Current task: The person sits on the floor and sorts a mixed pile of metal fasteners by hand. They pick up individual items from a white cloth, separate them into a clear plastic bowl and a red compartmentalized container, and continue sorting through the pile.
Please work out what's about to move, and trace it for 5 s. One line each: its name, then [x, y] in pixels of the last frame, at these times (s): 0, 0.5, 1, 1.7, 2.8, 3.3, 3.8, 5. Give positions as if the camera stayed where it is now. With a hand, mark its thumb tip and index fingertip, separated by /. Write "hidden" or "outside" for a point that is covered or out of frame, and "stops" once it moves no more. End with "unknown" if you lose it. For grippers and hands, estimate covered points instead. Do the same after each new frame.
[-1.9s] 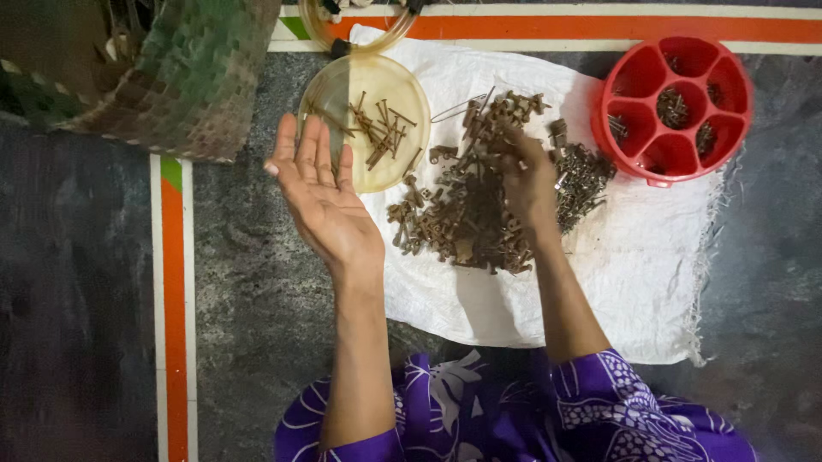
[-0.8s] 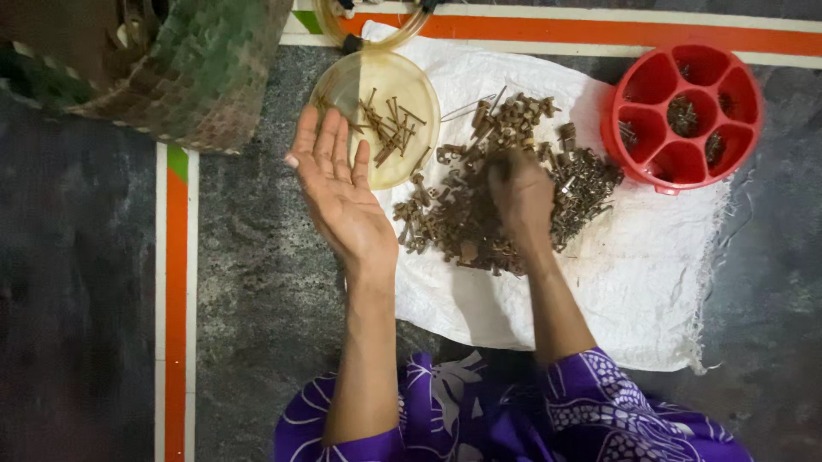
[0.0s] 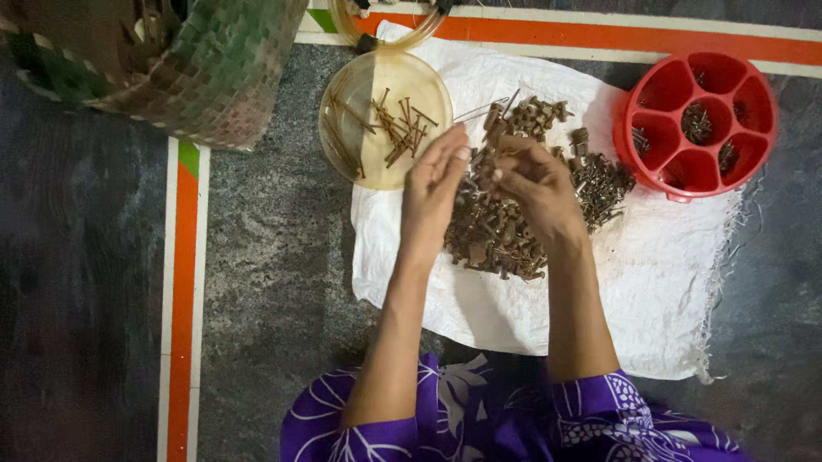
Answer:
thin rusty nail: [496, 157] [463, 148] [455, 150] [453, 153] [488, 184] hidden hidden [440, 141]
left hand: [464, 148]/[465, 122] [465, 161]/[470, 148] [431, 146]/[438, 149] [451, 147]/[449, 158] [481, 189]/[481, 187] [425, 145]/[443, 161] [399, 142]/[413, 142] [354, 139]/[355, 105]
right hand: [501, 169]/[496, 145] [482, 161]/[468, 167] [510, 143]/[496, 160] [491, 158]/[496, 153] [527, 137]/[525, 138] [559, 121]/[559, 124] unknown

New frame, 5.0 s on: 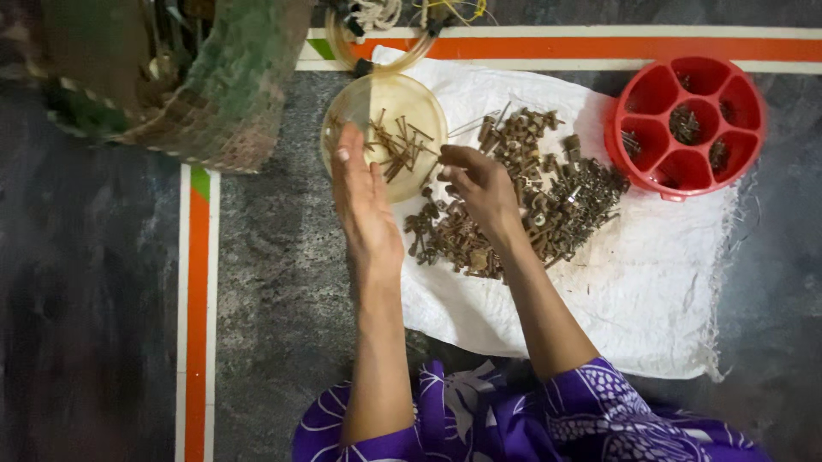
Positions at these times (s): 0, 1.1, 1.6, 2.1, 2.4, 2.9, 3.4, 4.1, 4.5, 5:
left hand: [342, 155]/[344, 122] [345, 155]/[373, 123] [347, 155]/[376, 123] [325, 159]/[355, 120] [349, 154]/[368, 124] [382, 151]/[392, 137] [370, 151]/[380, 138] [389, 149]/[401, 140] [472, 164]/[478, 157] [521, 174]/[529, 164]
right hand: [453, 169]/[448, 153] [512, 168]/[501, 153] [499, 159]/[490, 156] [484, 146]/[480, 139] [422, 126]/[419, 124] [476, 164]/[465, 159] [419, 158]/[432, 147] [508, 163]/[510, 153] [546, 187]/[548, 168] [602, 195]/[611, 167]

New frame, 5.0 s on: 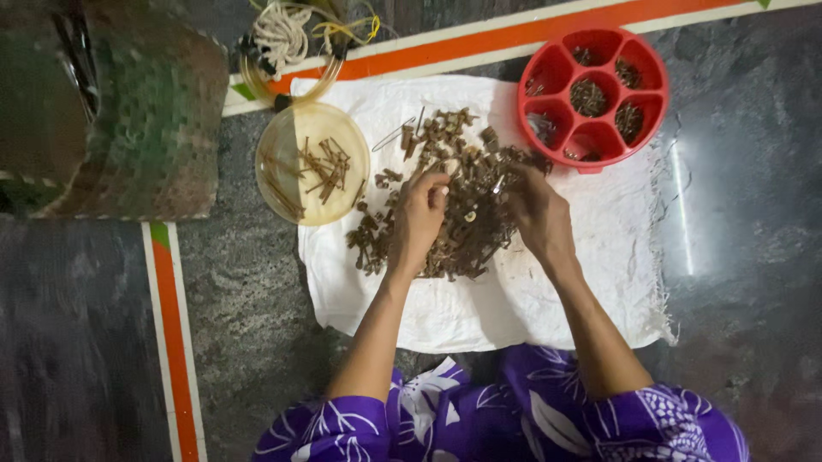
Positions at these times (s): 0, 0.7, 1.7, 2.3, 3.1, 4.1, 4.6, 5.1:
long rusty nail: hidden hidden hidden hidden [467, 85] [363, 112] [325, 122] [325, 122]
left hand: [440, 189]/[444, 178] [445, 164]/[446, 157] [444, 184]/[447, 164] [442, 168]/[445, 167] [408, 134]/[416, 140] [270, 144]/[287, 135] [284, 152]/[294, 138] [447, 240]/[452, 209]
right hand: [510, 194]/[512, 167] [508, 193]/[508, 168] [481, 188]/[488, 151] [466, 173]/[467, 177] [460, 103]/[451, 110] [348, 134]/[342, 127] [413, 150]/[404, 145] [482, 221]/[471, 208]

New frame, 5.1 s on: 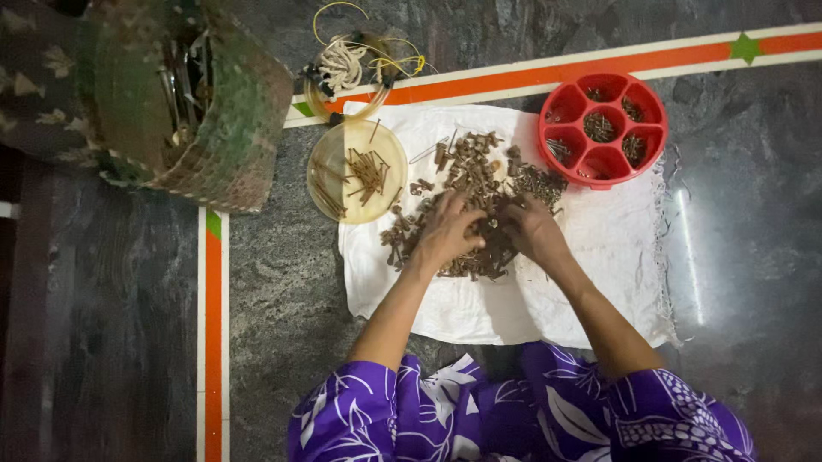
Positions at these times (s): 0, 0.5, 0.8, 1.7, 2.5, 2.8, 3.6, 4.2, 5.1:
left hand: [478, 241]/[484, 214] [454, 182]/[463, 176] [489, 240]/[507, 207] [460, 242]/[477, 214] [454, 233]/[464, 205] [436, 191]/[452, 181] [392, 191]/[393, 172] [403, 193]/[408, 181] [411, 201]/[407, 191]
right hand: [511, 226]/[502, 213] [510, 239]/[501, 228] [520, 222]/[519, 213] [534, 211]/[533, 211] [515, 205]/[513, 197] [455, 259]/[445, 256] [460, 220]/[438, 209] [472, 219]/[452, 215] [466, 230]/[460, 220]

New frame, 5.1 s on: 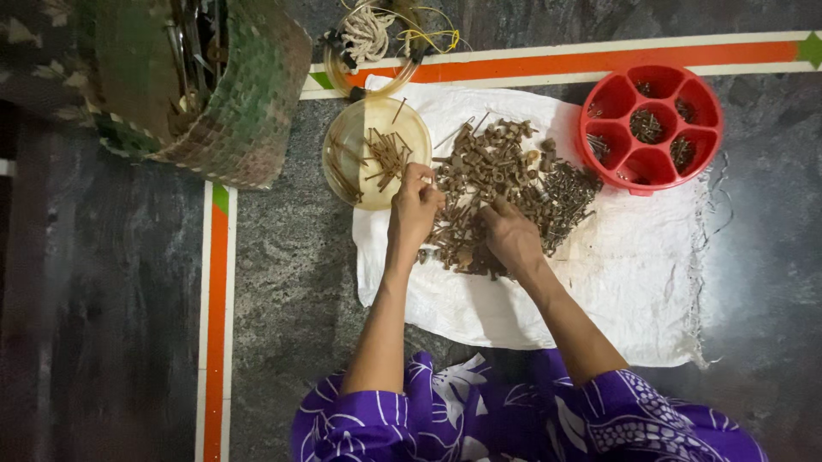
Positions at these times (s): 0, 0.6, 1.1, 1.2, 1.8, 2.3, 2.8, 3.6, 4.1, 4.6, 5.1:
left hand: [432, 191]/[429, 179] [434, 223]/[436, 221] [435, 217]/[437, 213] [431, 210]/[432, 201] [433, 222]/[435, 223] [435, 227]/[434, 223] [427, 186]/[433, 187] [423, 179]/[423, 177] [425, 179]/[427, 179] [448, 187]/[451, 189] [475, 204]/[477, 188]
right hand: [487, 224]/[482, 213] [490, 208]/[500, 195] [474, 224]/[467, 217] [474, 224]/[465, 221] [462, 217]/[472, 207] [465, 216]/[477, 210] [533, 187]/[520, 186] [478, 225]/[469, 208] [500, 199]/[496, 190] [482, 209]/[484, 195] [552, 199]/[550, 202]

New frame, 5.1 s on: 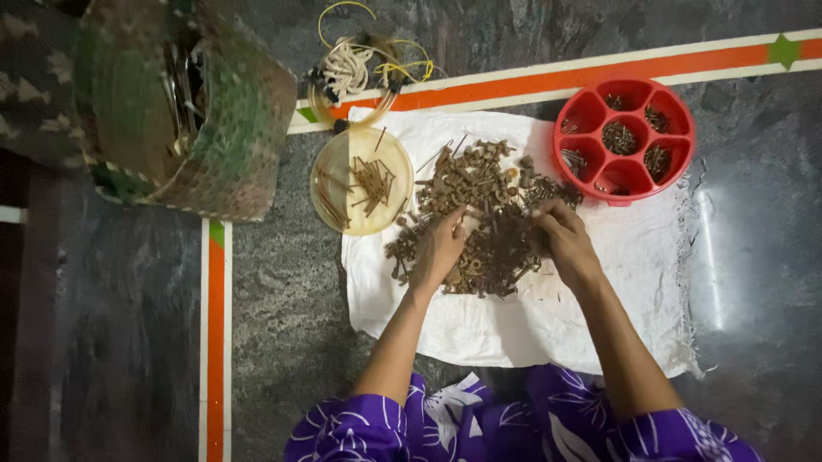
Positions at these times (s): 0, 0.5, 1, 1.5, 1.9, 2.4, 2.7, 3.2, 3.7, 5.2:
handful of rusty nails: hidden hidden hidden [434, 205] [354, 206] [358, 206] [362, 204] [362, 192] hidden hidden
left hand: [462, 223]/[464, 207] [472, 212]/[468, 204] [473, 206]/[467, 201] [425, 189]/[437, 179] [325, 193]/[341, 188] [318, 194]/[345, 187] [326, 194]/[349, 185] [318, 188]/[335, 180] [332, 185]/[353, 169] [311, 198]/[344, 173]
right hand: [536, 214]/[535, 218] [534, 214]/[523, 217] [528, 219]/[525, 201] [515, 217]/[488, 194] [436, 209]/[428, 196] [387, 202]/[385, 176] [373, 202]/[373, 182] [419, 181]/[412, 164] [459, 237]/[438, 205] [482, 141]/[485, 133]

